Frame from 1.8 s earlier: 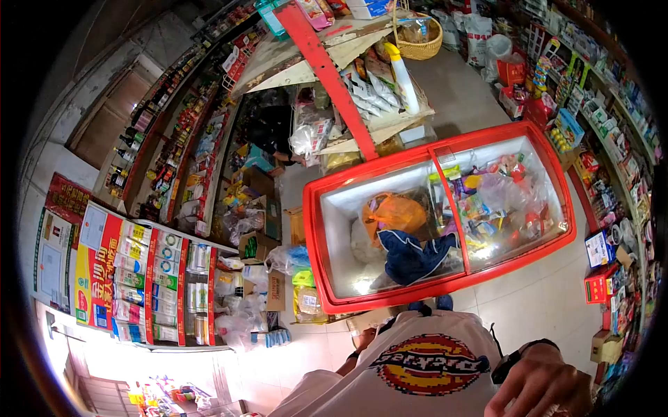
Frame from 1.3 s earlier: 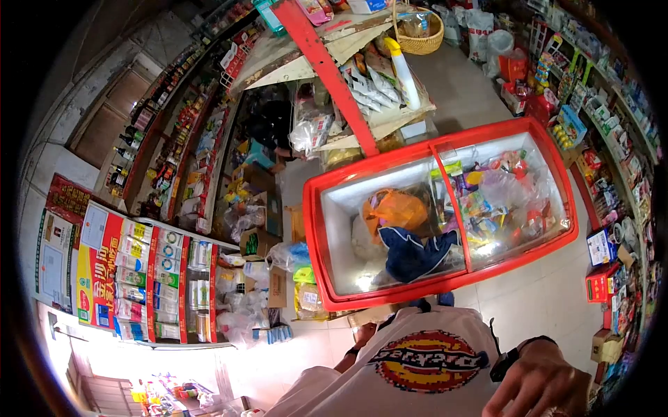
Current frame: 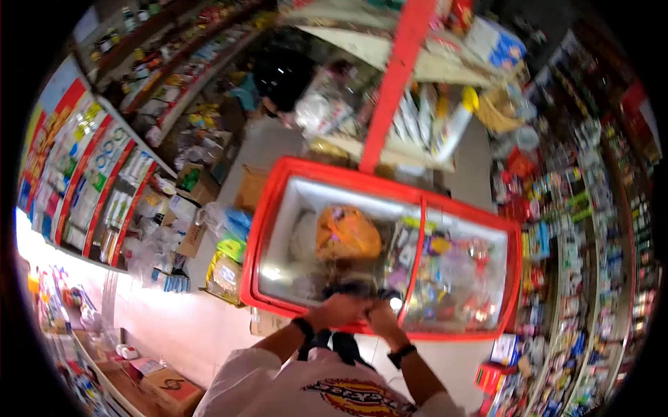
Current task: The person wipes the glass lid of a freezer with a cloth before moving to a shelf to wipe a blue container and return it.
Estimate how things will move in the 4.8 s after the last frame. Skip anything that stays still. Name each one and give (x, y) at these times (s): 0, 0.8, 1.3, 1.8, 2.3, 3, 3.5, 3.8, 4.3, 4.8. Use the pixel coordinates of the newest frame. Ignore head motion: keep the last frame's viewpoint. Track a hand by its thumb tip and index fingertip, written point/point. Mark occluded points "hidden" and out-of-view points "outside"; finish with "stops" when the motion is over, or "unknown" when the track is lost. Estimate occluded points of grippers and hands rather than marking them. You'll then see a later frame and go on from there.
dark blue cloth: (357, 291) (328, 357) (337, 278) (312, 224) (292, 156) (295, 142) (321, 119) (351, 105) (416, 160) (471, 173)
left hand: (363, 315)/(371, 303) (305, 274)/(311, 267) (330, 280)/(333, 257) unknown
right hand: (358, 312)/(362, 307) (389, 291)/(393, 286) (366, 297)/(366, 271) (347, 263)/(359, 243) (334, 222)/(344, 202) (330, 210)/(334, 188) (334, 205)/(337, 186) (331, 201)/(337, 180) (335, 205)/(342, 188) (397, 210)/(407, 196)

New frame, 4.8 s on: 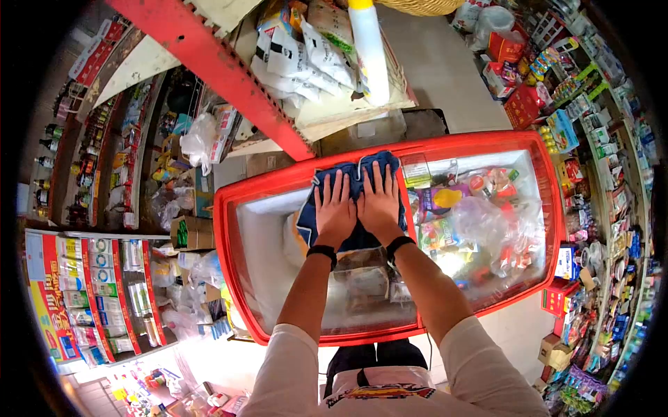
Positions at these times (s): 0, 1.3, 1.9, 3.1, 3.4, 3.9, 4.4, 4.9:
dark blue cloth: (355, 200) (257, 262) (270, 305) (380, 314) (433, 323) (433, 317) (450, 318) (527, 290)
left hand: (351, 198)/(345, 173) (254, 268)/(241, 250) (274, 312)/(256, 295) (386, 325)/(368, 307) (431, 338)/(440, 318) (426, 335)/(437, 319) (447, 332)/(448, 310) (512, 307)/(523, 289)
right hand: (361, 192)/(367, 166) (261, 261)/(260, 240) (274, 313)/(268, 293) (397, 341)/(396, 328) (437, 346)/(450, 333) (432, 335)/(446, 318) (467, 331)/(470, 314) (533, 295)/(549, 275)

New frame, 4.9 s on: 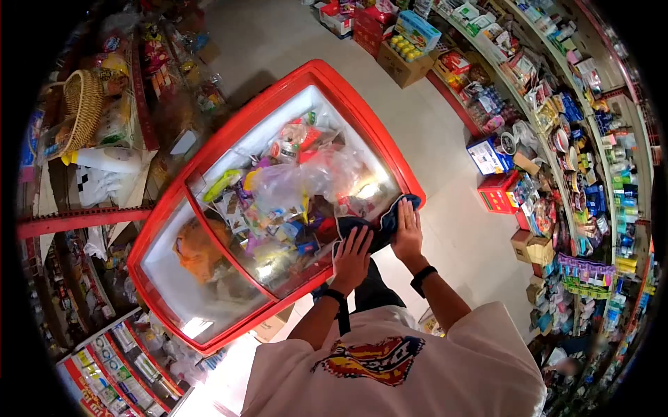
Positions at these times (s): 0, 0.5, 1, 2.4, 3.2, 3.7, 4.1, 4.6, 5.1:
dark blue cloth: (378, 227) (319, 221) (254, 234) (225, 210) (217, 180) (264, 132) (302, 107) (287, 119) (212, 181)
left hand: (368, 251)/(370, 228) (304, 229)/(292, 210) (254, 255)/(242, 234) (228, 213)/(212, 202) (205, 171)/(196, 166) (260, 126)/(246, 119) (301, 104)/(289, 93) (283, 124)/(273, 110) (204, 184)/(196, 171)
right hand: (397, 227)/(402, 199) (335, 202)/(329, 169) (244, 209)/(235, 176) (231, 212)/(223, 190) (209, 180)/(202, 160) (259, 125)/(256, 110) (302, 104)/(299, 79) (290, 119)/(294, 96) (210, 174)/(205, 155)

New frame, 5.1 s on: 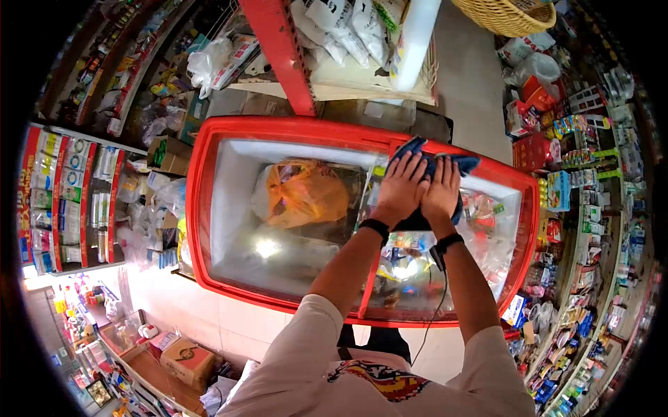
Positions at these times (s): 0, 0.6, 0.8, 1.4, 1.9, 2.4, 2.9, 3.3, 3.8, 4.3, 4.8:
dark blue cloth: (428, 182) (386, 187) (372, 197) (360, 269) (388, 287) (462, 299) (473, 344) (495, 359) (521, 390) outside (537, 407)
left hand: (426, 180)/(424, 157) (380, 191)/(376, 166) (363, 204)/(356, 178) (356, 291)/(348, 269) (385, 308)/(371, 287) (447, 317)/(459, 299) (481, 334)/(485, 332) (487, 347)/(484, 345) (524, 384)/(528, 383) (526, 411)/(529, 410) (535, 411)/(537, 408)
right hand: (427, 173)/(440, 155) (385, 178)/(386, 154) (363, 193)/(366, 167) (351, 287)/(353, 266) (393, 304)/(405, 286) (463, 310)/(482, 299) (479, 338)/(483, 335) (499, 376)/(500, 377) (516, 397)/(511, 398) outside (521, 413)/(522, 411)

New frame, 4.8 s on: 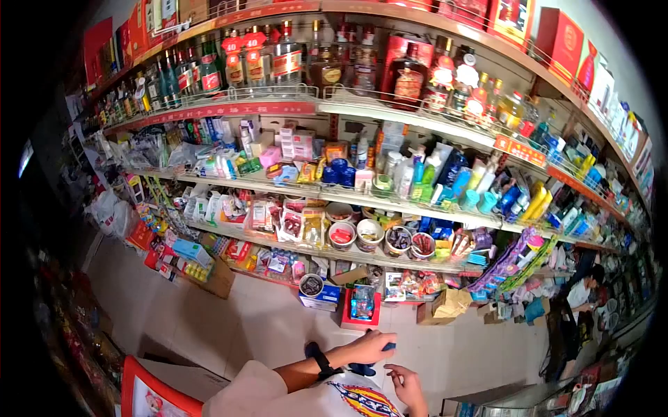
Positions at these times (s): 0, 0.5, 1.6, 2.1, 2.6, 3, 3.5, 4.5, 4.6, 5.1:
dark blue cloth: (384, 345) (331, 312) (335, 282) (345, 257) (385, 229) (367, 222) (343, 239) (368, 248) (371, 245) (383, 250)
left hand: (393, 347)/(390, 339) (359, 335)/(365, 329) (338, 277)/(345, 260) (377, 285)/(373, 277) (362, 250)/(373, 247) (328, 205)/(338, 197) (321, 223)/(320, 220) (317, 220)/(320, 221) (321, 211)/(324, 211) (346, 163)/(344, 153)
right hand: (392, 371)/(390, 366) (344, 342)/(342, 333) (328, 293)/(325, 285) (347, 283)/(345, 273) (373, 221)/(385, 204) (353, 215)/(359, 213) (331, 242)/(333, 237) (362, 246)/(378, 234) (362, 241)/(379, 231) (369, 244)/(397, 230)

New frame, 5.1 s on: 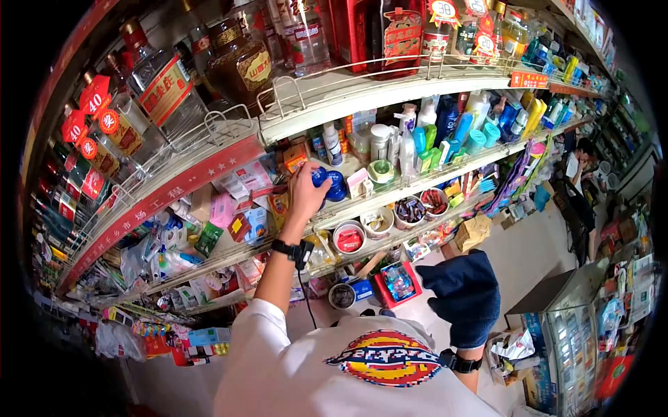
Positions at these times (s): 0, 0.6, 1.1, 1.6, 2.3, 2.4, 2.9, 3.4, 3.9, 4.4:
dark blue cloth: (463, 294) (466, 287) (451, 292) (441, 303) (451, 307) (451, 310) (432, 309) (431, 317) (442, 319) (440, 306)
round blue jar: (318, 177) (319, 177) (400, 273) (401, 290) (416, 286) (416, 287) (400, 296) (406, 288) (418, 300) (419, 296)
left hand: (330, 178)/(318, 165) (325, 183)/(316, 158) (409, 287)/(415, 241) (408, 305)/(421, 260) (418, 304)/(437, 270) (419, 305)/(439, 271) (424, 313)/(422, 268) (413, 303)/(455, 268) (418, 315)/(434, 272) (417, 311)/(432, 272)
right hand: (441, 293)/(466, 259) (457, 274)/(469, 249) (462, 274)/(443, 236) (408, 289)/(414, 258) (417, 299)/(431, 254) (421, 299)/(425, 255) (400, 307)/(411, 276) (396, 327)/(395, 293) (402, 317)/(421, 277) (406, 299)/(421, 273)

